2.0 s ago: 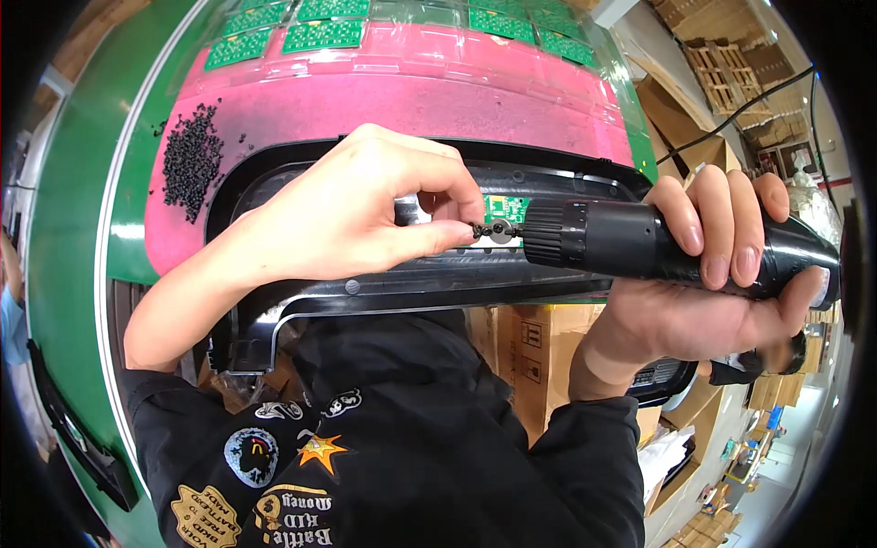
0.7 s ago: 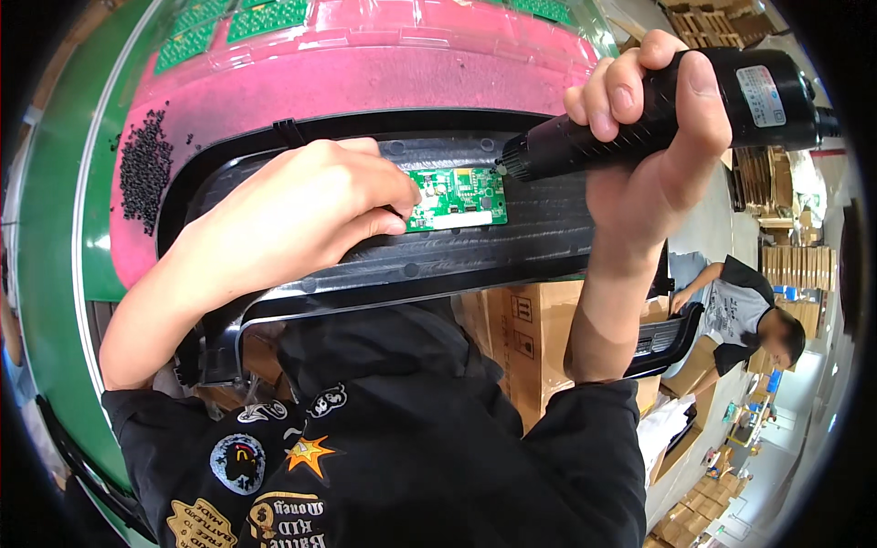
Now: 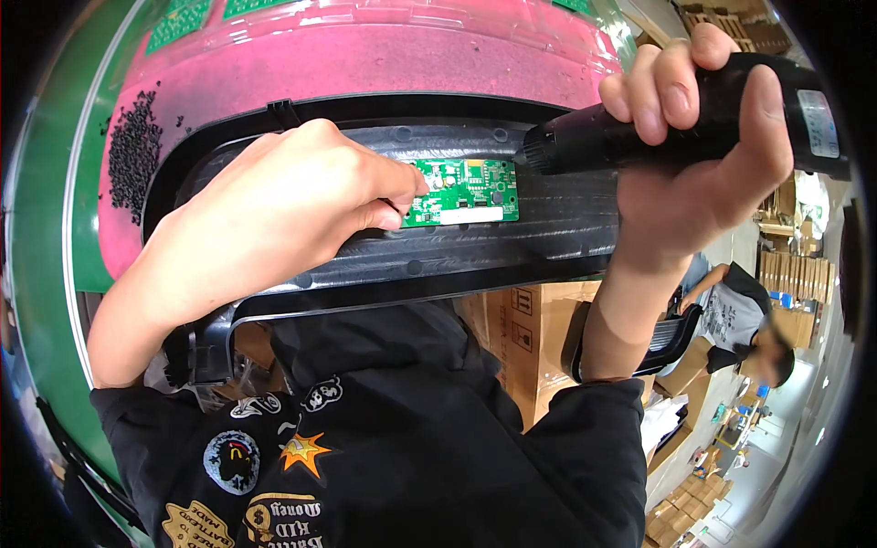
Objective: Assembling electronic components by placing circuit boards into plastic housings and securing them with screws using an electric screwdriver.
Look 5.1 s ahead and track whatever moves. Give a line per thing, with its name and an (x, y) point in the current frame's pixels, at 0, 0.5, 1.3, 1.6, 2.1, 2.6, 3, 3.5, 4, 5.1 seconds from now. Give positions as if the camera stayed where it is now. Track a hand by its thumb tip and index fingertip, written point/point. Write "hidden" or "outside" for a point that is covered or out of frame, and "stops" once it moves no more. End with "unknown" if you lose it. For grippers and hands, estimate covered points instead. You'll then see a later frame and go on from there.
black electric screwdriver: (678, 123) (667, 118) (661, 229) (647, 222) (617, 100) (526, 26) (612, 174) (623, 221) (525, 202) (684, 267)
black plastic housing: (411, 226) (407, 227) (394, 220) stops
green circuit board: (462, 192) (457, 191) (437, 195) stops
left hand: (373, 217)/(376, 201) (376, 215)/(374, 200) (412, 206)/(413, 182) (410, 198)/(414, 172) (374, 162)/(356, 152) (360, 166)/(356, 152) (391, 177)/(391, 149) (388, 176)/(394, 154) (389, 149)/(374, 138) (384, 224)/(397, 183)
right hand: (775, 98)/(704, 51) (757, 85)/(679, 44) unknown

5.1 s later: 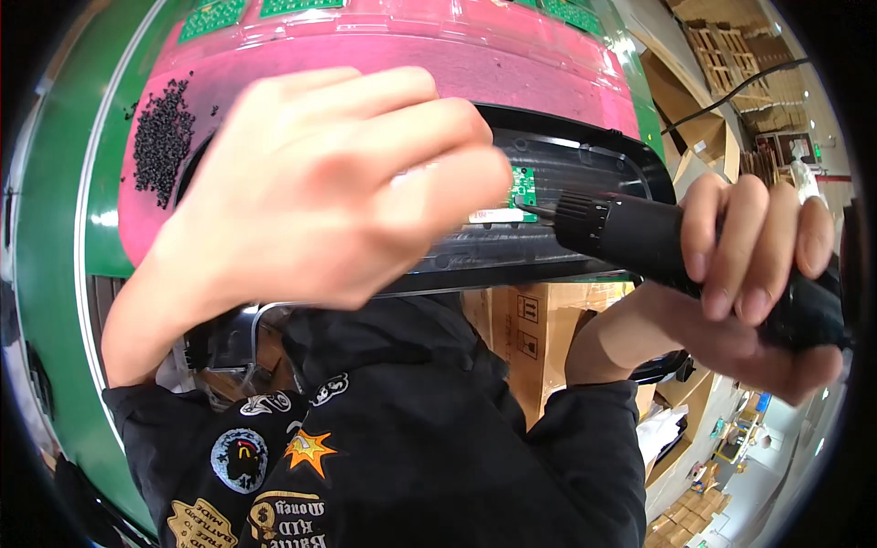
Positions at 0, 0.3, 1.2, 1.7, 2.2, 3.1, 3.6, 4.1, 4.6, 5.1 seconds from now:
black electric screwdriver: (685, 249) (687, 212) (680, 168) (680, 165) (679, 177) (667, 215) (698, 132) (559, 75) stops
black plastic housing: (438, 240) (438, 240) (438, 240) (438, 240) (438, 240) (438, 240) (438, 240) (410, 199) (340, 207) (17, 209)
green circuit board: (510, 199) (510, 199) (510, 199) (510, 199) (510, 199) (510, 199) (510, 199) (488, 192) (434, 192) (94, 252)
left hand: (426, 212)/(444, 174) (602, 340)/(686, 253) (306, 484)/(322, 333) (275, 512)/(234, 416) outside/(172, 480) outside/(117, 517) outside/(130, 529) (167, 261)/(181, 281) (141, 370)/(188, 289) (33, 345)/(34, 280)
right hand: (810, 396)/(810, 259) (793, 264)/(728, 156) (783, 210)/(680, 106) (772, 183)/(675, 102) (769, 222)/(643, 113) (762, 266)/(682, 151) (782, 106)/(750, 87) (745, 170)/(736, 135) (651, 305)/(654, 321) (671, 310)/(667, 316)

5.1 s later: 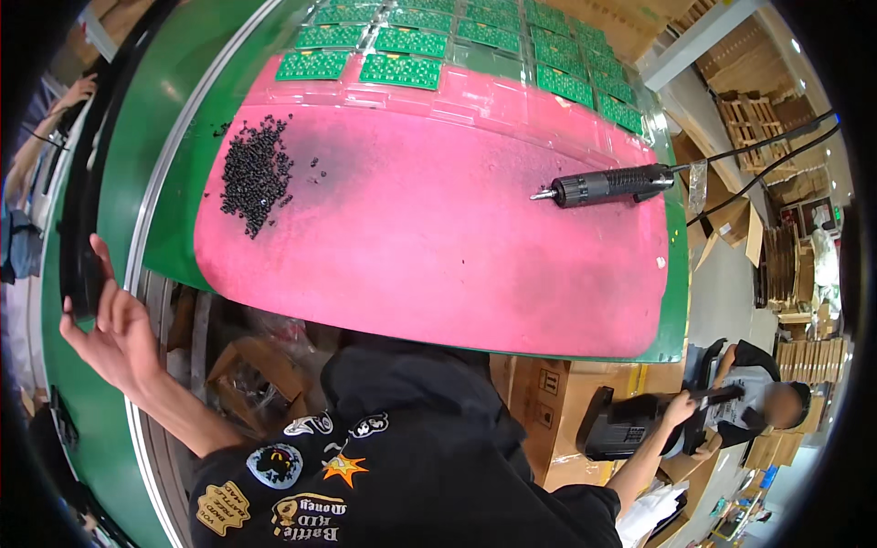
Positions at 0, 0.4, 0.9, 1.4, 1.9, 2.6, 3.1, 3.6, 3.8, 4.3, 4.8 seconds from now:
black electric screwdriver: (610, 184) (610, 184) (610, 184) (610, 184) (610, 184) (610, 184) (610, 184) (610, 184) (610, 184) (585, 134) (655, 135)
black plastic housing: (93, 178) (75, 246) (76, 283) stops
green circuit board: (160, 252) (77, 246) (70, 283) stops
black plastic housing: (692, 397) (686, 266) (479, 264) (466, 261) (462, 276) stops
green circuit board: (563, 85) (563, 85) (563, 85) (559, 77) (570, 152) (519, 268) (514, 268) (522, 267) stops
left hand: (72, 307)/(87, 249) (79, 238)/(102, 209) (300, 266)/(303, 240) (269, 264)/(249, 265) (421, 269)/(413, 110) (466, 287)/(488, 230) (463, 288)/(485, 230) (325, 143)/(321, 116) (244, 225)/(240, 194) (247, 205)/(248, 184) (269, 171)/(269, 152)
right hand: (688, 391)/(683, 397) (694, 389)/(700, 383) (607, 228)/(621, 199) (567, 90)/(558, 44) (590, 160)/(620, 51) (554, 301)/(567, 249) (553, 301)/(564, 249) (653, 247)/(671, 206) (686, 209)/(690, 178) (624, 102)/(650, 92) (706, 71)/(690, 71)

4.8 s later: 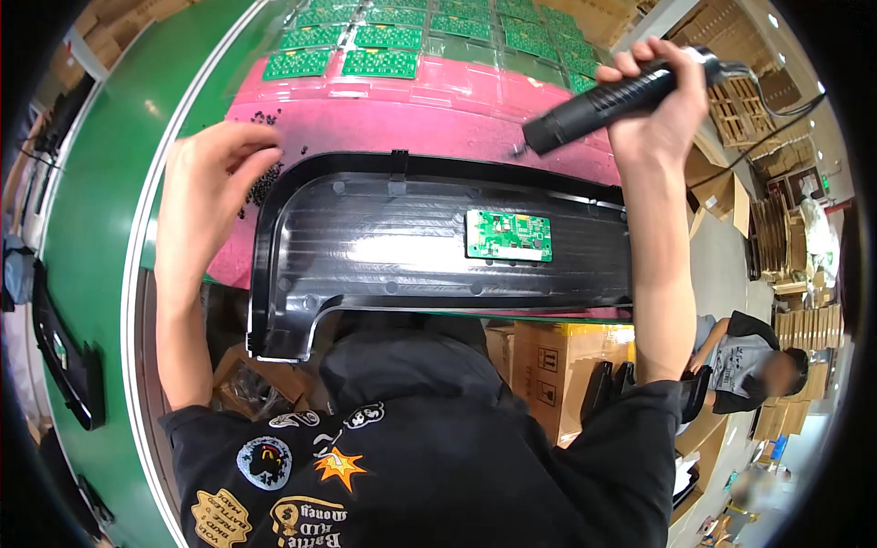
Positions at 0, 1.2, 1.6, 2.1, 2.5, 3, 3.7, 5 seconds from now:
black electric screwdriver: (617, 100) (660, 250) (640, 257) (669, 199) (652, 177) (644, 157) (652, 217) (555, 136)
black plastic housing: (445, 240) (445, 240) (445, 240) (463, 260) (461, 261) (462, 258) (452, 260) (452, 260)
green circuit board: (508, 236) (508, 236) (508, 236) (507, 234) (507, 236) (505, 234) (487, 230) (487, 230)
bunch of small black screws: (271, 142) (519, 229) (506, 231) (561, 217) (551, 214) (538, 219) (515, 227) hidden
left hand: (270, 154)/(269, 137) (490, 239)/(488, 218) (480, 241)/(493, 217) (463, 231)/(483, 213) (457, 236)/(477, 222) (423, 228)/(476, 223) (477, 230)/(498, 211) (432, 280)/(429, 267)
right hand: (663, 44)/(649, 47) (803, 297)/(775, 229) (781, 341)/(760, 233) (774, 198)/(721, 147) (731, 148)/(679, 124) (712, 140)/(663, 111) (793, 229)/(741, 156) (621, 73)/(538, 75)

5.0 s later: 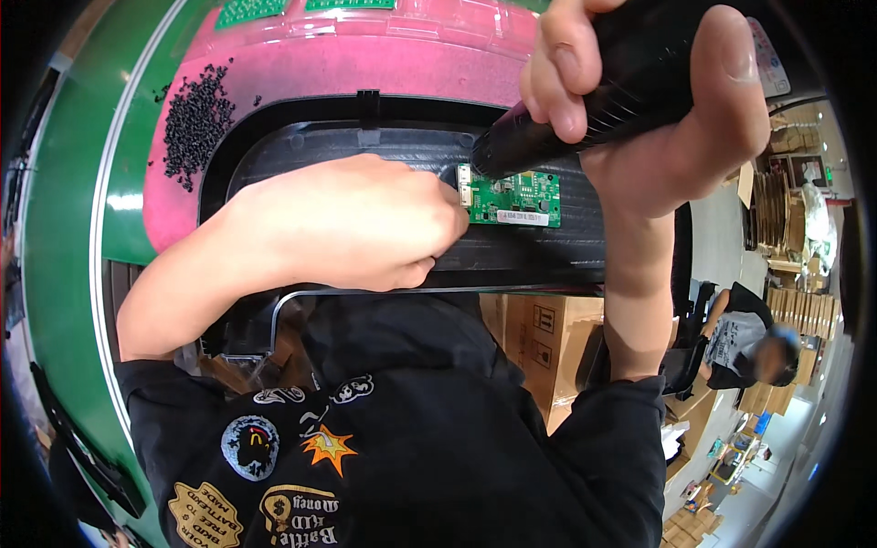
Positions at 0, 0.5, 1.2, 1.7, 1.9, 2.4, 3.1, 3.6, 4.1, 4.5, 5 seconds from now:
black electric screwdriver: (623, 82) (674, 167) (669, 207) (668, 185) (662, 213) (659, 171) (660, 164) (659, 144) (658, 176) (681, 220) (715, 206)
left hand: (418, 253)/(414, 237) (463, 180)/(452, 159) (477, 178)/(490, 161) (469, 131)/(477, 118) (462, 135)/(462, 118) (461, 153)/(460, 139) (453, 163)/(454, 145) (457, 185)/(454, 164) (453, 199)/(449, 179) (480, 205)/(479, 178) (447, 210)/(470, 172)

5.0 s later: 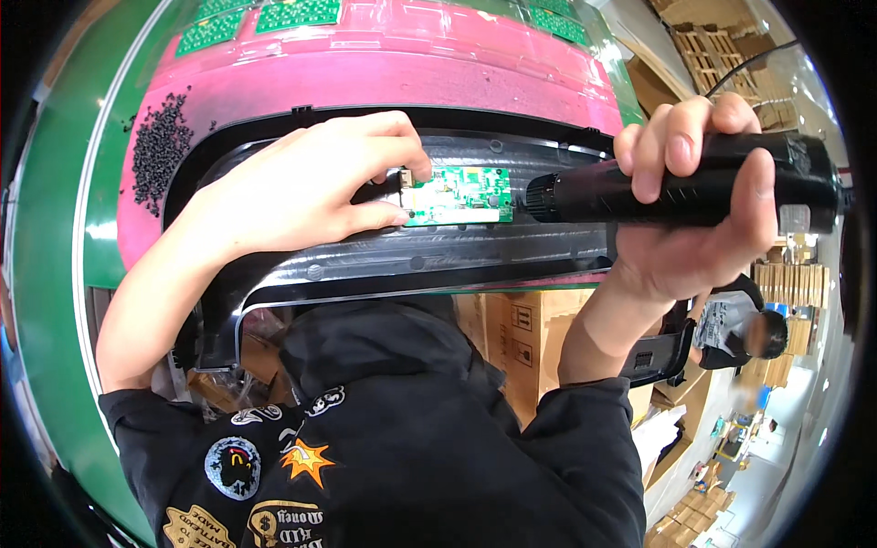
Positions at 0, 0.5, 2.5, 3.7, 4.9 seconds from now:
black electric screwdriver: (678, 181) (660, 159) (526, 95) (526, 95) hidden
black plastic housing: (411, 226) (407, 227) (26, 270) (26, 355) (26, 355)
black plastic housing: hidden hidden (640, 350) (431, 213) (438, 223)
green circuit board: hidden hidden (555, 28) (555, 28) (487, 71)
left hand: (391, 214)/(410, 174) (388, 207)/(409, 170) (47, 377)/(37, 326) (223, 233)/(213, 222) (406, 177)/(403, 14)
right hand: (772, 177)/(725, 110) (722, 142)/(659, 84) (615, 326)/(625, 343) (596, 138)/(611, 107) (547, 115)/outside

